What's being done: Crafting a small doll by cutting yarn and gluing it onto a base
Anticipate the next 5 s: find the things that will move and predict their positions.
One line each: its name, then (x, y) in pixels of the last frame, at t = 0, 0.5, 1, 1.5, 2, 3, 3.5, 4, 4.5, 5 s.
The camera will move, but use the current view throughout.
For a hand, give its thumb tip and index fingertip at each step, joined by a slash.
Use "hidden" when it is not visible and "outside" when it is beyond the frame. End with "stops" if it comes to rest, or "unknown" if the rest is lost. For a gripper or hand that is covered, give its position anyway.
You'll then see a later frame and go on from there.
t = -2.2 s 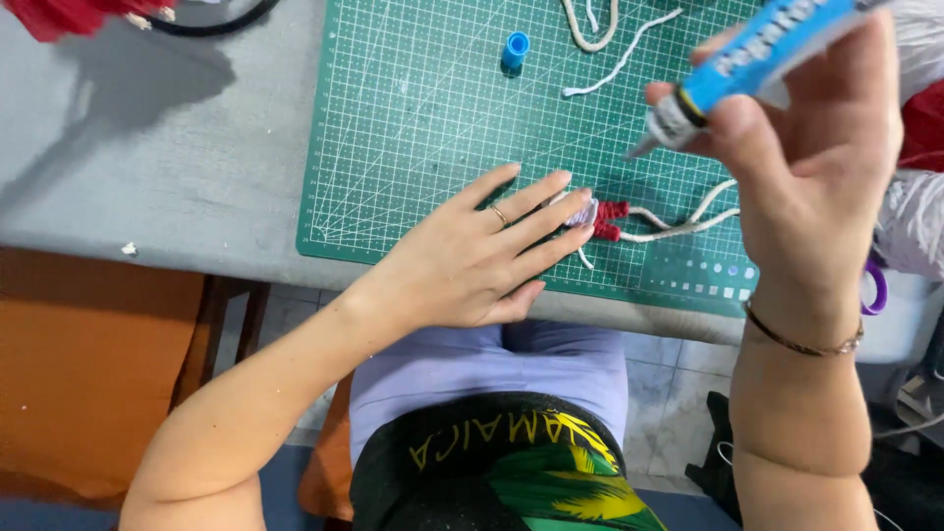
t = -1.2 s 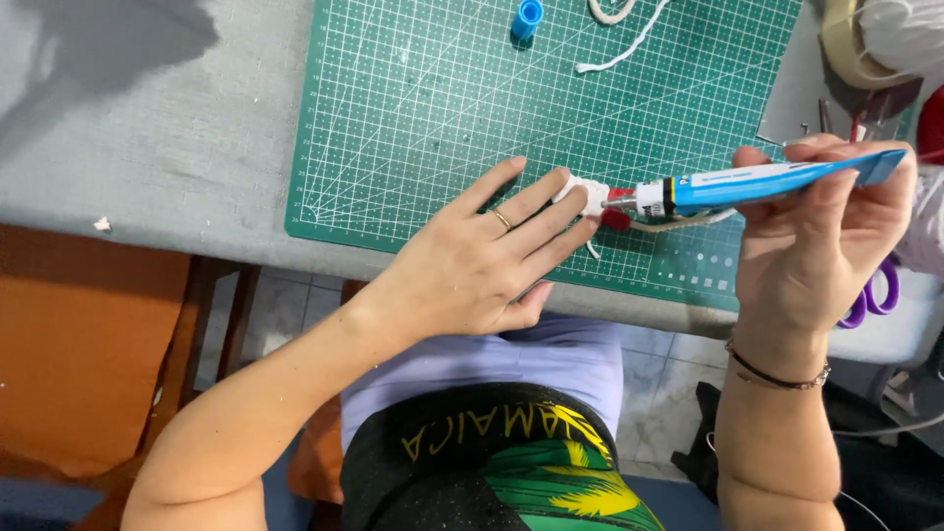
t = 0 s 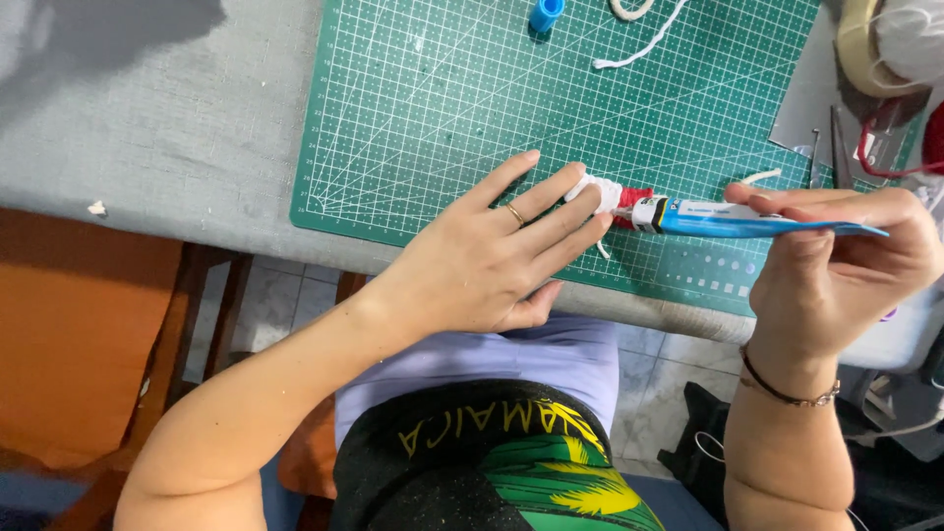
blue glue tube: (737, 220) (733, 225) (731, 228) (731, 228) (744, 219) (758, 173) (760, 166) (780, 163) (804, 214) (667, 318)
right hand: (812, 228)/(794, 218) (795, 237)/(768, 222) (792, 238)/(762, 225) (787, 240)/(761, 224) (807, 232)/(777, 218) (841, 157)/(832, 162) (840, 138)/(839, 151) (877, 140)/(848, 147) (903, 229)/(880, 207) (674, 378)/(697, 368)

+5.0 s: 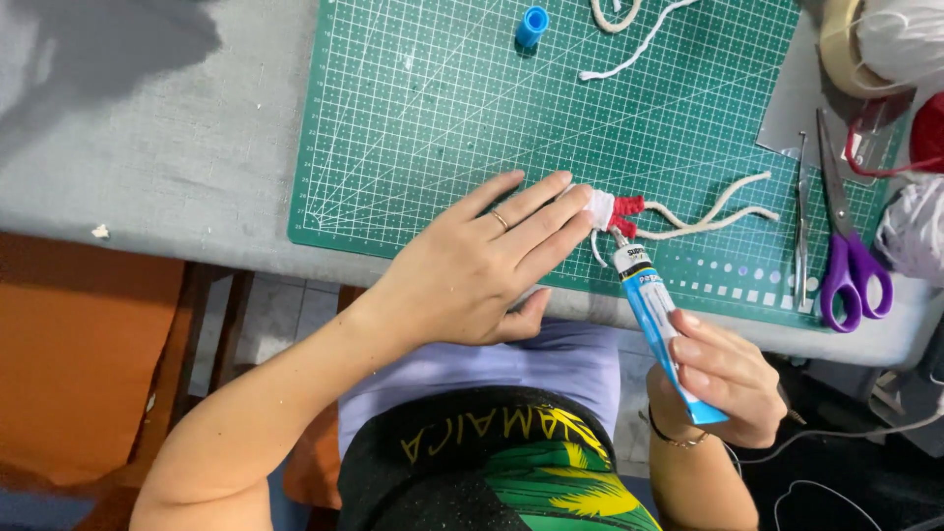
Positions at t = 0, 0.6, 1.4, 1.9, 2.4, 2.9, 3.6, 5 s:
blue glue tube: (659, 322) (632, 318) (619, 320) (779, 383) (450, 107) (406, 76) stops
left hand: (543, 288)/(588, 217) (546, 290)/(590, 218) (549, 288)/(592, 220) (601, 353)/(644, 314) (455, 137)/(466, 89) (553, 197)/(565, 181) (561, 254)/(601, 223) (569, 268)/(612, 222)
right hand: (669, 381)/(691, 370) (624, 381)/(644, 376) (611, 386)/(620, 374) (774, 486)/(760, 490) (602, 286)/(637, 279) (602, 255)/(614, 256) (628, 217)/(648, 220) (627, 201)/(636, 194)

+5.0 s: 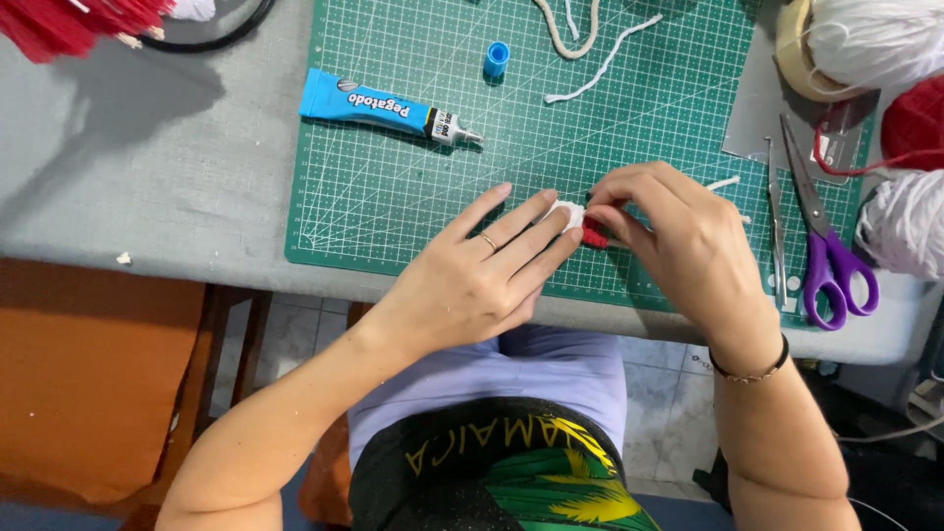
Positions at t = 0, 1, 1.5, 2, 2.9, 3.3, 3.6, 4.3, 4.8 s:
white and red yarn doll: (578, 221) (578, 220) (577, 219) (579, 219) (575, 220) (577, 221) (575, 222) (574, 225) (585, 251)
left hand: (543, 275)/(578, 229) (546, 276)/(580, 223) (549, 274)/(582, 224) (546, 275)/(580, 223) (536, 273)/(574, 225) (541, 275)/(578, 227) (542, 273)/(582, 225) (569, 238)/(537, 217) (592, 267)/(585, 244)
right hand: (593, 208)/(601, 202) (608, 206)/(609, 186) (603, 206)/(592, 205) (612, 199)/(608, 188) (605, 226)/(587, 209) (606, 227)/(587, 211) (605, 226)/(586, 210) (606, 229)/(607, 208) (621, 251)/(630, 235)

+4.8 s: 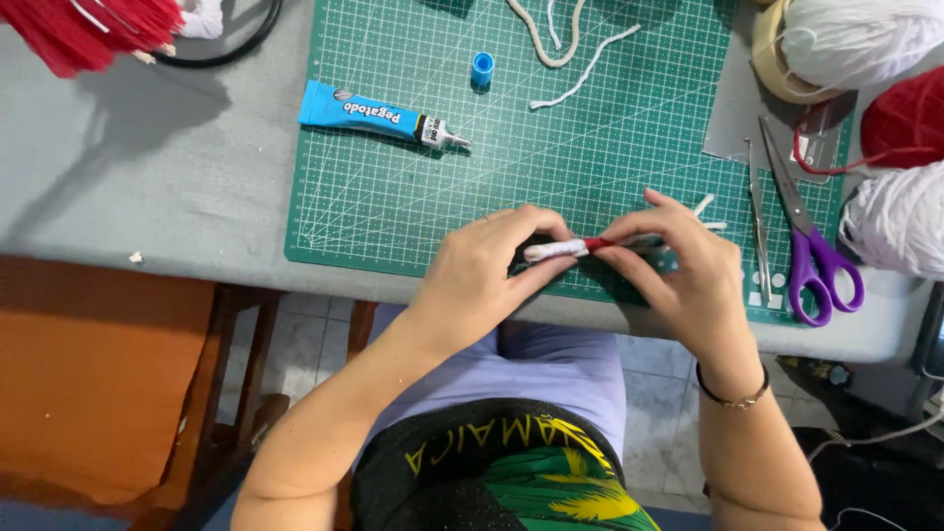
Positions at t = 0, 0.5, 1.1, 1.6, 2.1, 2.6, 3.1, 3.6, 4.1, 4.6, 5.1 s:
blue glue tube: (376, 115) (376, 115) (376, 115) (376, 115) (376, 115) (376, 115) (376, 115) (371, 117) (728, 178) (741, 285) (778, 295)
white and red yarn doll: (568, 249) (583, 270) (596, 275) (605, 281) (614, 291) (631, 295) (584, 291) (468, 287) (492, 293) (527, 311) (550, 321)
left hand: (574, 264)/(566, 242) (595, 287)/(596, 264) (611, 299)/(610, 277) (617, 301)/(617, 283) (620, 313)/(627, 282) (635, 317)/(645, 288) (589, 312)/(599, 283) (473, 301)/(480, 271) (492, 313)/(502, 283) (524, 333)/(542, 302) (548, 346)/(568, 316)
right hand: (603, 249)/(611, 234) (617, 285)/(634, 270) (619, 293)/(632, 276) (799, 291)/(818, 276) (811, 306)/(837, 253) (764, 290)/(766, 269) (622, 294)/(627, 280) (405, 158)/(400, 108) (717, 203)/(732, 109) (791, 300)/(831, 232) (920, 286)/(917, 243)

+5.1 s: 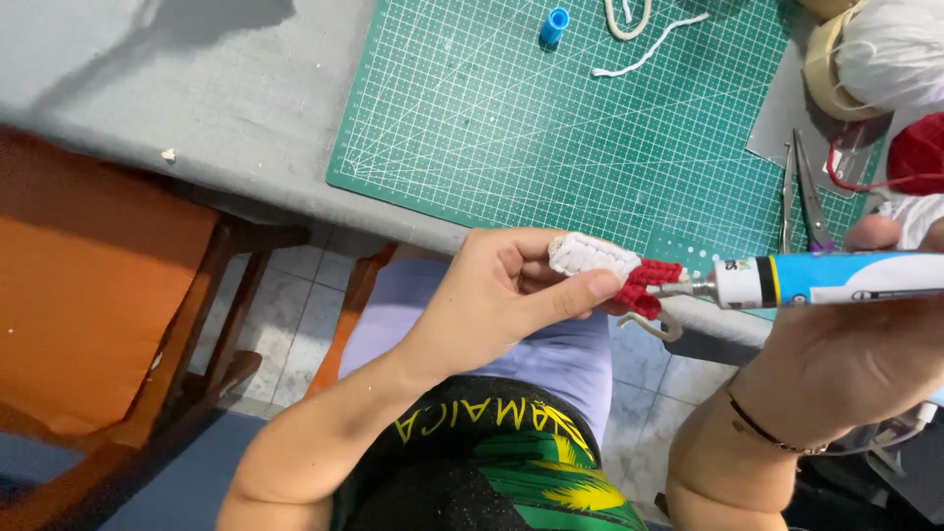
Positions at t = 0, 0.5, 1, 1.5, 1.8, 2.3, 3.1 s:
blue glue tube: (819, 280) (814, 268) (826, 263) (829, 270) (833, 259) (832, 263) (836, 288)
white and red yarn doll: (612, 265) (627, 270) (633, 275) (637, 277) (641, 277) stops
left hand: (610, 287)/(627, 265) (631, 292)/(648, 270) (637, 301)/(654, 283) (647, 307)/(663, 296) (648, 307)/(665, 290) (647, 305)/(665, 285) (651, 306)/(668, 280)
right hand: outside outside/(930, 231) outside outside outside outside outside

